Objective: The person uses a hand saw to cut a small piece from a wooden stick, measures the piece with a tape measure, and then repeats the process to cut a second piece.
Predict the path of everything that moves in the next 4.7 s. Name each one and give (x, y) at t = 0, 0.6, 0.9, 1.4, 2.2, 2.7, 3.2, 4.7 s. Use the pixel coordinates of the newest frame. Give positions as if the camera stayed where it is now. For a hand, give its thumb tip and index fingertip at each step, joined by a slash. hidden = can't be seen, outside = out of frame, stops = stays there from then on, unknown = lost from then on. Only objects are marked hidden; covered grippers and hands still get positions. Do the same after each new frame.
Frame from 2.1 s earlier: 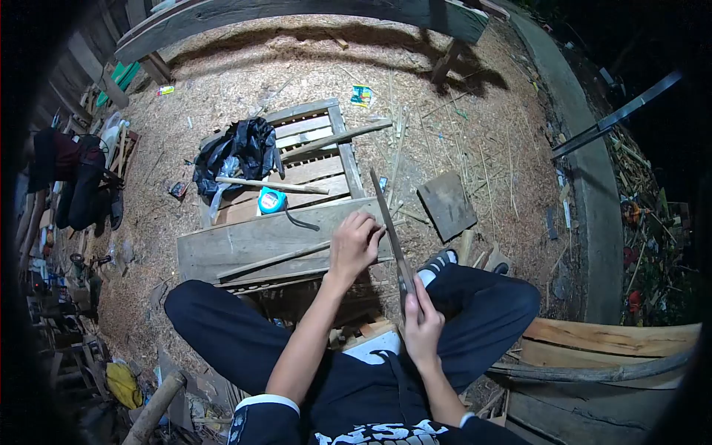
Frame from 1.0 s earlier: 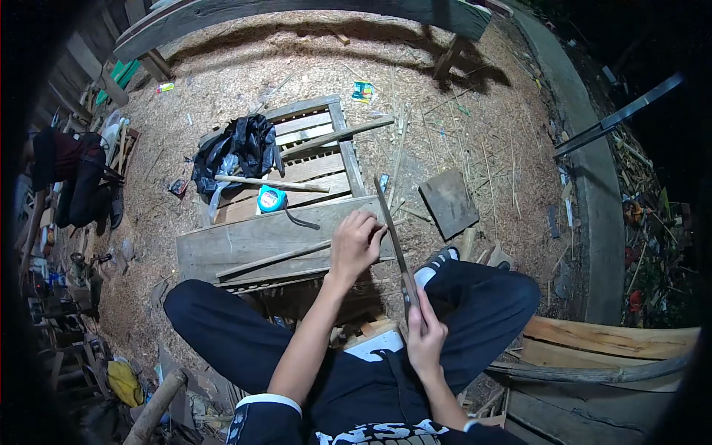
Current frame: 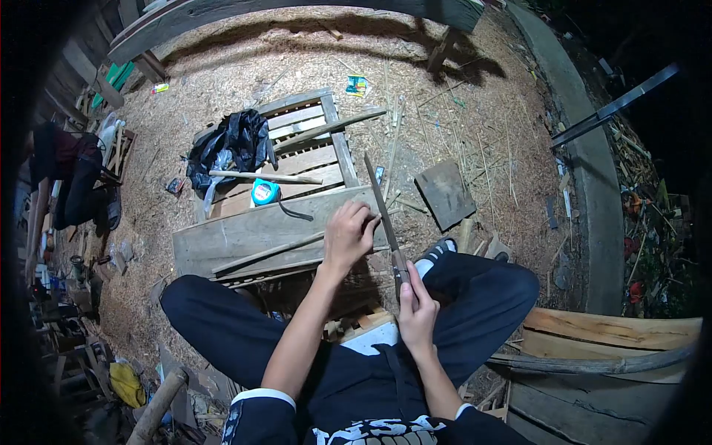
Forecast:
hand saw with brown handle: (389, 228) (394, 243) (395, 246) (390, 231) (397, 248) (399, 244) (396, 228) (396, 231)
right hand: (405, 289)/(407, 271) (410, 293)/(414, 272) (409, 299)/(414, 279) (407, 285)/(412, 264) (414, 299)/(417, 281) (414, 298)/(418, 278) (413, 277)/(417, 259) (411, 276)/(415, 257)

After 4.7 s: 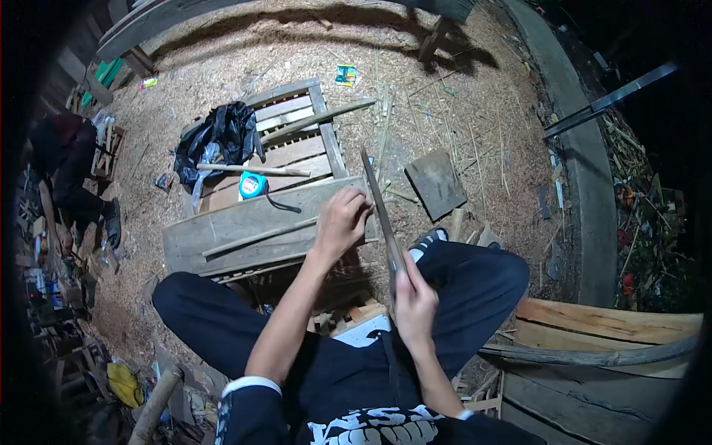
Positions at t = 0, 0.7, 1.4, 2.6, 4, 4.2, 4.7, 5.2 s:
hand saw with brown handle: (385, 222) (381, 210) (391, 244) (385, 216) (388, 224) (388, 226) (386, 223) (386, 213)
right hand: (401, 268)/(404, 249) (396, 254)/(397, 237) (405, 290)/(411, 269) (394, 266)/(400, 247) (409, 277)/(412, 260) (401, 274)/(407, 253) (404, 268)/(407, 249) (397, 265)/(404, 247)

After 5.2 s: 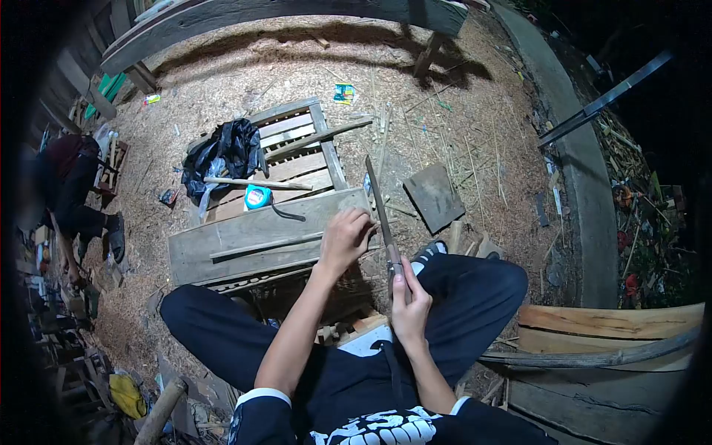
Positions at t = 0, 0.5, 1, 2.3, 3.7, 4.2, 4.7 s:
hand saw with brown handle: (385, 225) (377, 220) (388, 248) (392, 249) (385, 227) stops
right hand: (397, 273)/(403, 257) (393, 270)/(398, 251) (402, 297)/(405, 281) (412, 297)/(416, 277) (401, 274)/(406, 256) (399, 274)/(405, 257) (395, 284)/(404, 263)

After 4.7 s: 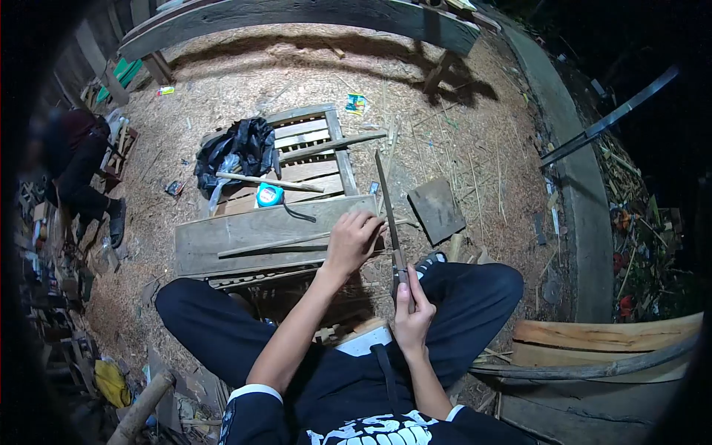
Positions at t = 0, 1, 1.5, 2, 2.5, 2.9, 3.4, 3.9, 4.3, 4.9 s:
hand saw with brown handle: (394, 228) (307, 195) (295, 187) (292, 184) stops
long thin wooden stick: (303, 239) (209, 251) (213, 246) (220, 242) (219, 244) (218, 243) (228, 239) (223, 240) (218, 242) (210, 239)
left hand: (377, 229)/(381, 217) (258, 231)/(263, 215) (270, 227)/(274, 212) (284, 224)/(283, 217) (278, 231)/(283, 222) (283, 226)/(281, 214) (292, 226)/(290, 215) (287, 227)/(284, 216) (279, 228)/(282, 211) (271, 227)/(278, 212)
right hand: (401, 283)/(410, 264) (325, 245)/(329, 220) (309, 229)/(299, 201) (316, 229)/(302, 203) (307, 224)/(301, 209) (304, 222)/(296, 207) (312, 221)/(307, 207) (303, 221)/(305, 210) (298, 220)/(302, 210) (293, 222)/(299, 214)

